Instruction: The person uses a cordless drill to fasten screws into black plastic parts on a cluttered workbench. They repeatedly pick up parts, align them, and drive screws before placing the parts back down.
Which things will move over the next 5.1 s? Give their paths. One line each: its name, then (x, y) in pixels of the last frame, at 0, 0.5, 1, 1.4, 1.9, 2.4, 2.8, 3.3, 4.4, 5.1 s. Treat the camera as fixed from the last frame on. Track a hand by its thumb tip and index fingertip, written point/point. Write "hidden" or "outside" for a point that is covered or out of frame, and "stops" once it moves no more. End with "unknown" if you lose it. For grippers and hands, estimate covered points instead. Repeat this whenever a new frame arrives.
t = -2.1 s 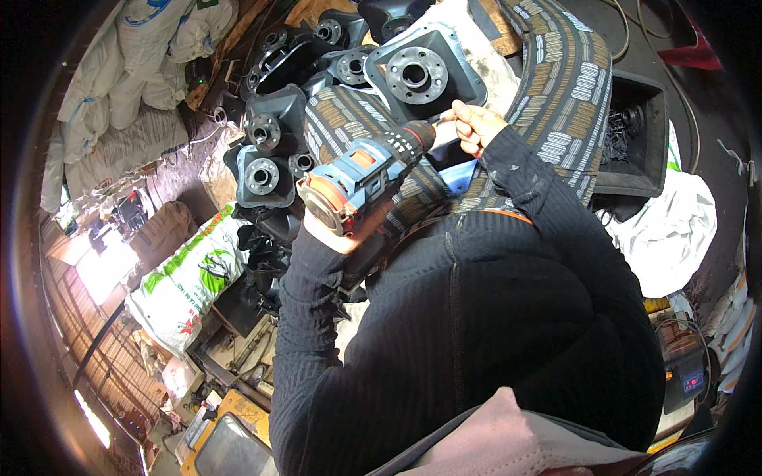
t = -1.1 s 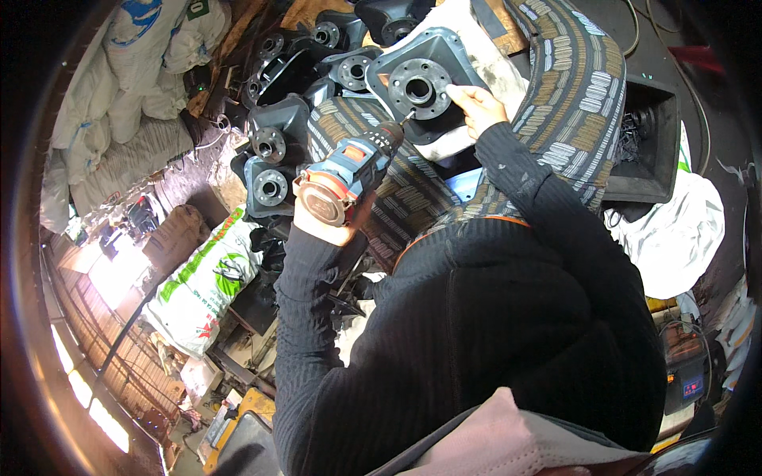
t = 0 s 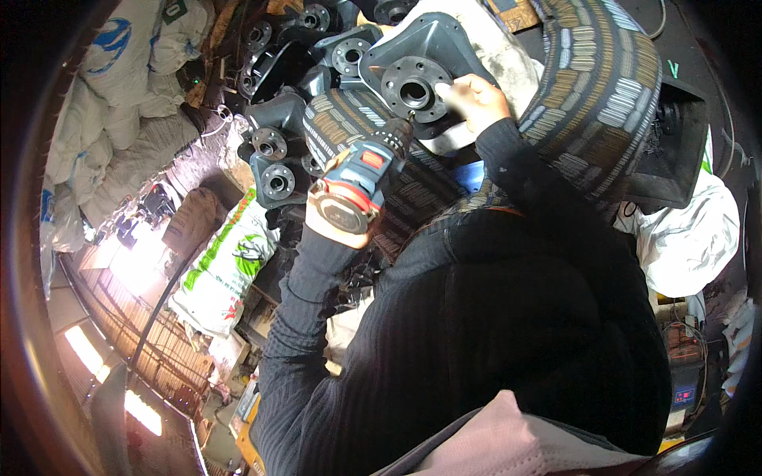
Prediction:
blue and red cordless drill: (361, 182) (406, 227) (387, 222) (377, 220) (398, 227) (339, 149) (339, 143) (358, 142) (393, 252) (402, 252)
black plastic horn with round flange: (423, 74) (424, 70) (424, 70) (424, 70) (424, 70) (424, 68) (424, 74) (428, 71) (350, 10) hidden
handful of small screws: hidden (479, 128) (479, 145) (472, 141) hidden hidden hidden hidden hidden hidden
left hand: (375, 203)/(372, 174) (419, 242)/(425, 220) (407, 241)/(405, 214) (401, 239)/(397, 214) (394, 240)/(397, 203) (363, 175)/(357, 146) (364, 161)/(368, 125) (375, 147)/(385, 119) (420, 250)/(399, 211) (387, 247)/(384, 248)
right hand: (438, 89)/(442, 88) (483, 85)/(448, 91) (463, 116)/(435, 116) (457, 112)/(444, 113) (443, 111)/(436, 111) (439, 94)/(440, 86) (430, 103)/(438, 97) (436, 108)/(446, 99) outside (492, 10)/(467, 9)

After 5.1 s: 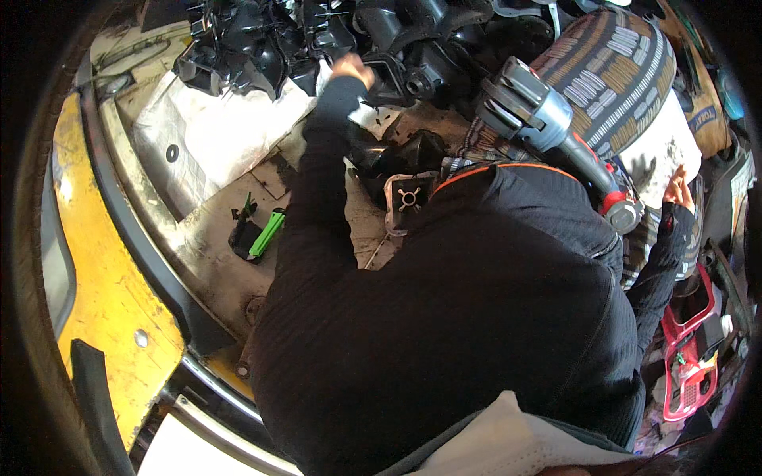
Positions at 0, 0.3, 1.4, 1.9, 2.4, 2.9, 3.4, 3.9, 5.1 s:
blue and red cordless drill: (562, 140) (562, 140) (562, 140) (562, 140) (562, 140) (562, 140) (587, 134) (578, 118) (674, 170)
black plastic horn: (399, 155) (401, 154) (393, 157) (343, 2) (643, 96) (651, 131) stops
round perforated flange: hidden hidden hidden hidden hidden (616, 286) (663, 131) (654, 123) (680, 162)
left hand: (376, 73)/(365, 69) (425, 172)/(421, 158) (369, 170)/(356, 157) outside (598, 38)/(609, 39) (599, 82)/(608, 79) (588, 90)/(602, 84) (562, 102)/(562, 75) (644, 173)/(669, 187)
right hand: (681, 178)/(678, 160) (700, 184)/(695, 164) (704, 183)/(699, 163) (646, 284)/(646, 282) (584, 242)/(590, 243) (615, 280)/(615, 282) (671, 145)/(657, 137) (666, 135)/(656, 137) (674, 186)/(677, 159)

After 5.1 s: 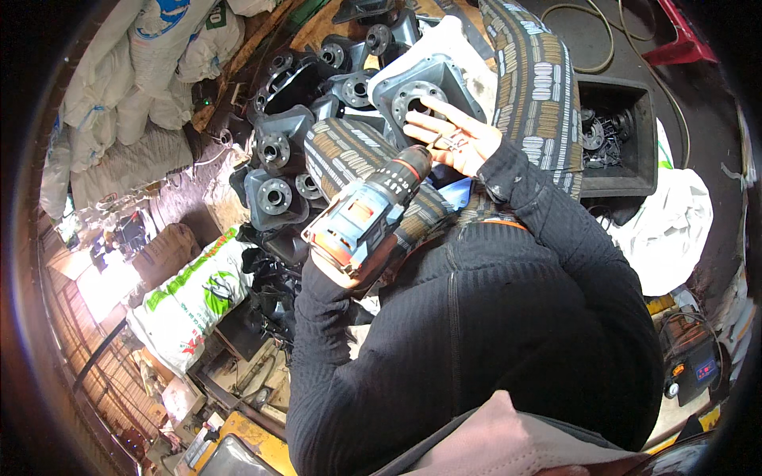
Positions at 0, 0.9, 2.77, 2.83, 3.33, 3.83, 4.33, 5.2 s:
blue and red cordless drill: (367, 214) (352, 201) (344, 163) (345, 161) (339, 137) (341, 116) (350, 124) (380, 213)
handful of small screws: (454, 142) (453, 152) hidden hidden hidden hidden hidden (476, 149)
left hand: (385, 235)/(393, 206) (374, 224)/(373, 195) (366, 195)/(361, 163) (367, 189)/(363, 158) (350, 170)/(346, 139) (346, 154)/(348, 126) (347, 164)/(350, 136) (395, 229)/(397, 203)
right hand: (453, 110)/(422, 104) (439, 123)/(421, 129) (427, 108)/(437, 116) (428, 108)/(438, 116) (430, 107)/(440, 116) (427, 119)/(447, 132) (429, 131)/(446, 145) (479, 111)/(446, 118)

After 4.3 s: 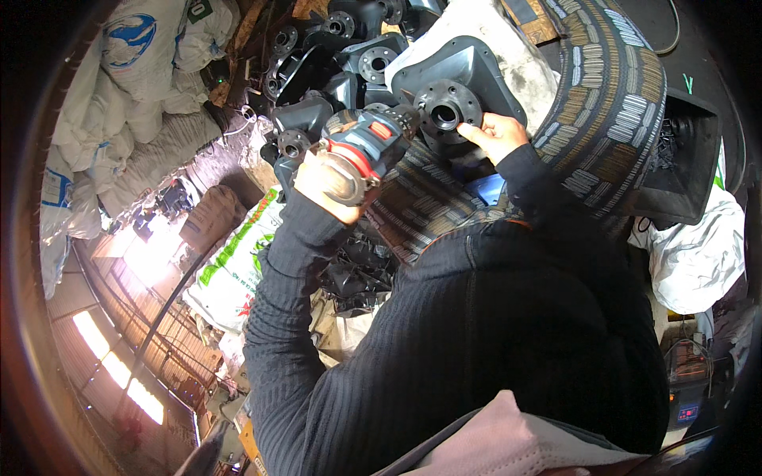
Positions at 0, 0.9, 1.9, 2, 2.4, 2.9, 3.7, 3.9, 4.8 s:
blue and red cordless drill: (363, 151) (401, 250) (400, 232) (401, 231) (418, 231) (412, 187) (425, 177) (404, 208) (404, 249)
handful of small screws: hidden (509, 161) (501, 172) (500, 171) (495, 161) hidden hidden hidden (492, 178)
left hand: (367, 185)/(367, 155) (416, 261)/(417, 243) (420, 246)/(419, 227) (420, 249)/(418, 229) (408, 234)/(412, 198) (415, 221)/(405, 175) (431, 198)/(431, 164) (420, 232)/(428, 209) (423, 267)/(419, 244)
right hand: (458, 129)/(478, 141) (514, 120)/(476, 122) (488, 139)/(479, 138) (487, 138)/(478, 137) (478, 130)/(462, 129) (466, 123)/(469, 127) (460, 130)/(471, 139) (484, 126)/(475, 121) (481, 146)/(467, 150)

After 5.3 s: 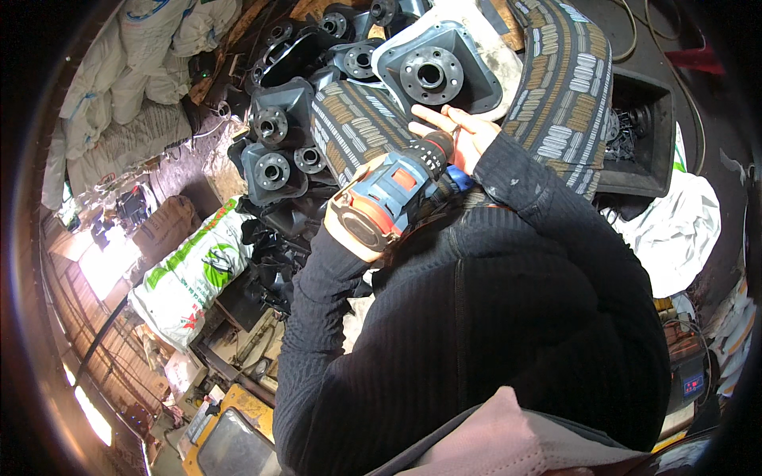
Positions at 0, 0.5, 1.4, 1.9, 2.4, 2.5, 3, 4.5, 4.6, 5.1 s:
blue and red cordless drill: (389, 194) (391, 189) (365, 162) (378, 177) (362, 158) (372, 170) (404, 194) (368, 118) stops
handful of small screws: (458, 140) (450, 133) hidden hidden (488, 111) (489, 113) (487, 125) hidden hidden hidden
left hand: (398, 221)/(398, 193) (398, 211)/(390, 163) (373, 176)/(379, 141) (366, 151)/(378, 149) (386, 182)/(391, 148) (398, 195)/(405, 160) (416, 215)/(425, 181) (385, 130)/(377, 94) (385, 127)/(380, 97) (384, 126)/(388, 99)
right hand: (454, 111)/(442, 112) (446, 102)/(431, 104) (452, 77)/(453, 83) (451, 88)/(451, 93) (476, 90)/(468, 79) (489, 96)/(476, 77) (484, 108)/(470, 85) (449, 73)/(448, 73) stops

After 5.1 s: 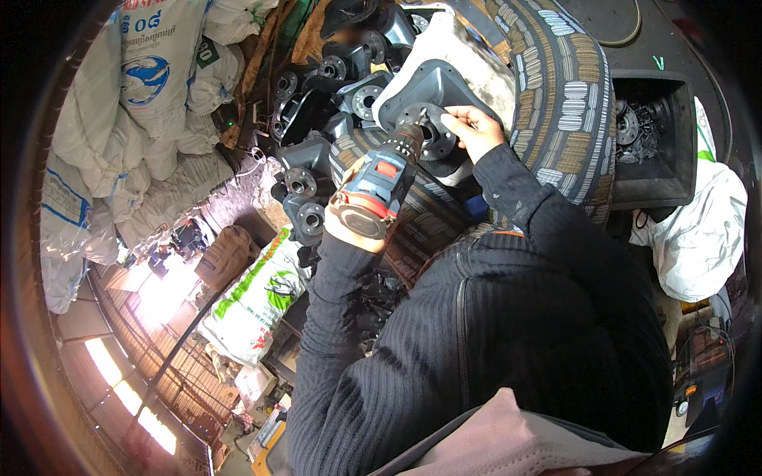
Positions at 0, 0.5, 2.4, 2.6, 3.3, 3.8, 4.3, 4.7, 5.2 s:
blue and red cordless drill: (377, 184) (365, 174) (412, 268) stops
black plastic horn: (436, 113) (435, 117) (310, 238) (310, 238) (310, 238) (310, 238) hidden hidden hidden
round perforated flange: (427, 131) (426, 138) (299, 238) (299, 238) (299, 238) (299, 238) hidden hidden hidden
black plastic horn: hidden hidden hidden (470, 270) (469, 270) (425, 286) (369, 150) (439, 123) (439, 134)
left hand: (388, 199)/(387, 172) (375, 189)/(383, 162) (398, 274)/(390, 272) (475, 244)/(461, 237) (470, 260)/(460, 258) (387, 285)/(377, 281) (343, 157)/(334, 156) (424, 136)/(414, 131) (411, 141)/(407, 126)
right hand: (444, 119)/(443, 114) (444, 128)/(446, 123) outside outside outside (683, 48)/(680, 51) (623, 103)/(629, 107) (610, 88)/(627, 96) (604, 91)/(605, 84)

